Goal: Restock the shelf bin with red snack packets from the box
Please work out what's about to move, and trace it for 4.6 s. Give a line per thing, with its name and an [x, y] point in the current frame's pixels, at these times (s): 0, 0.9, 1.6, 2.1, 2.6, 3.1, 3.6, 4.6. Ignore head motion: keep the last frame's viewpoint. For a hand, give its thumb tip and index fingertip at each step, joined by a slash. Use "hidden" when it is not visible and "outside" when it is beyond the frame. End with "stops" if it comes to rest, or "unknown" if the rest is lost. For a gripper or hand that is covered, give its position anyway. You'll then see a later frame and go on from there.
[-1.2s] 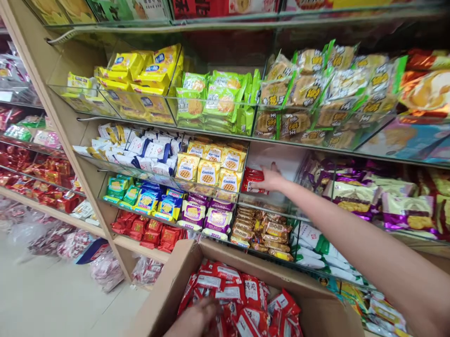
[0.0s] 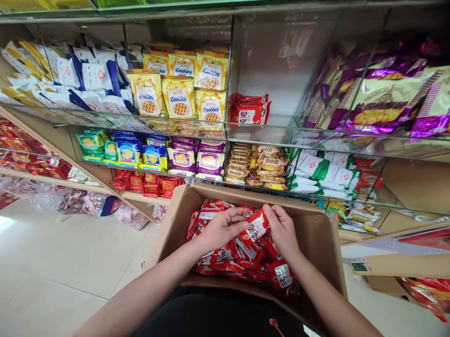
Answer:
red snack packet: [256, 227] [253, 200] [241, 121] [241, 120] stops
red snack packet: hidden hidden hidden hidden [235, 211] [249, 200] [246, 195] [271, 140]
left hand: [251, 224]/[251, 211] [241, 212]/[242, 175] [225, 238]/[224, 238] unknown
right hand: [267, 207]/[266, 218] [270, 202]/[271, 189] [251, 120]/[255, 113] [244, 104]/[252, 104] unknown

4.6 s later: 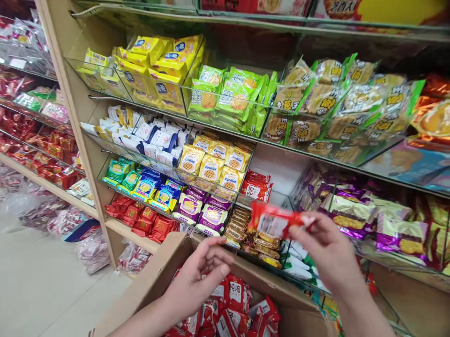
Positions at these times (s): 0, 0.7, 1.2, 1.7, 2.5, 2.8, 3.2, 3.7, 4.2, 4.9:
red snack packet: [278, 223] [253, 193] [256, 200] [256, 200] [256, 200] [256, 200] [256, 200] [256, 200] hidden hidden
red snack packet: hidden hidden hidden [237, 293] [251, 275] [254, 274] [245, 284] [268, 186] [253, 191] [252, 196]
left hand: [230, 270]/[229, 246] [195, 332]/[204, 325] outside/[199, 336] [245, 272]/[242, 254] [239, 248]/[236, 259] [241, 245]/[235, 257] [234, 249]/[229, 262] [217, 262]/[214, 258] [213, 285]/[211, 286] [218, 303]/[211, 308]
right hand: [287, 226]/[290, 217] [261, 199]/[265, 192] [273, 189]/[276, 186] [251, 271]/[249, 269] [275, 268]/[270, 279] [282, 271]/[280, 292] [265, 280]/[267, 279] [273, 191]/[277, 183] [257, 204]/[260, 192] [251, 199]/[252, 183]

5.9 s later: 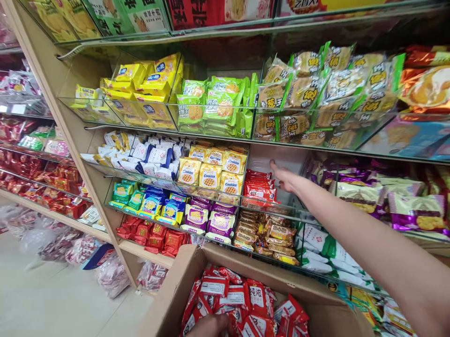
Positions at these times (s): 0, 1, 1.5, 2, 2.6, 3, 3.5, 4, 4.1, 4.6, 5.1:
red snack packet: hidden outside [258, 315] [270, 297] [256, 288] [262, 285] [274, 267] [323, 190] [315, 183] [287, 194] [261, 198]
right hand: [268, 161]/[264, 171] outside/[251, 325] [264, 297]/[266, 289] [287, 275]/[281, 282] [266, 318]/[262, 288] [275, 270]/[271, 248] [278, 277]/[277, 258] [323, 200]/[326, 183] [316, 193]/[319, 177] [288, 195]/[281, 188] [270, 201]/[278, 193]

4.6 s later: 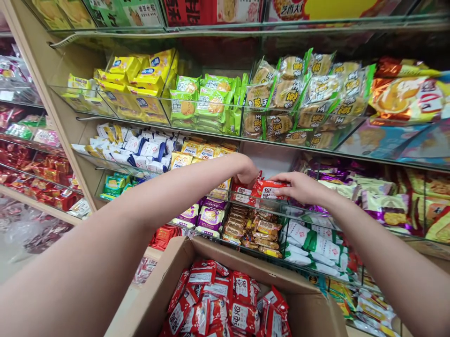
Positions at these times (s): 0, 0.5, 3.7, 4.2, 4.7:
red snack packet: [271, 190] [248, 194] [246, 198] stops
left hand: [245, 189]/[250, 193] [249, 191]/[253, 189] [224, 325]/[243, 296] [237, 284]/[238, 285] [230, 270]/[235, 284]
right hand: [272, 192]/[266, 184] [255, 197]/[263, 189] unknown

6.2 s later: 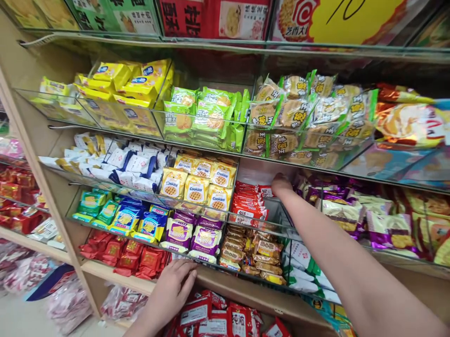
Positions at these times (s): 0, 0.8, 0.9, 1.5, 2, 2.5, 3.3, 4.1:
red snack packet: hidden hidden hidden hidden hidden hidden outside [255, 307]
left hand: [196, 272]/[200, 268] [196, 274]/[200, 272] [196, 275]/[200, 273] [198, 277]/[203, 272] [199, 276]/[203, 272] [209, 279]/[206, 272] [215, 286]/[212, 279] [218, 284]/[220, 270]

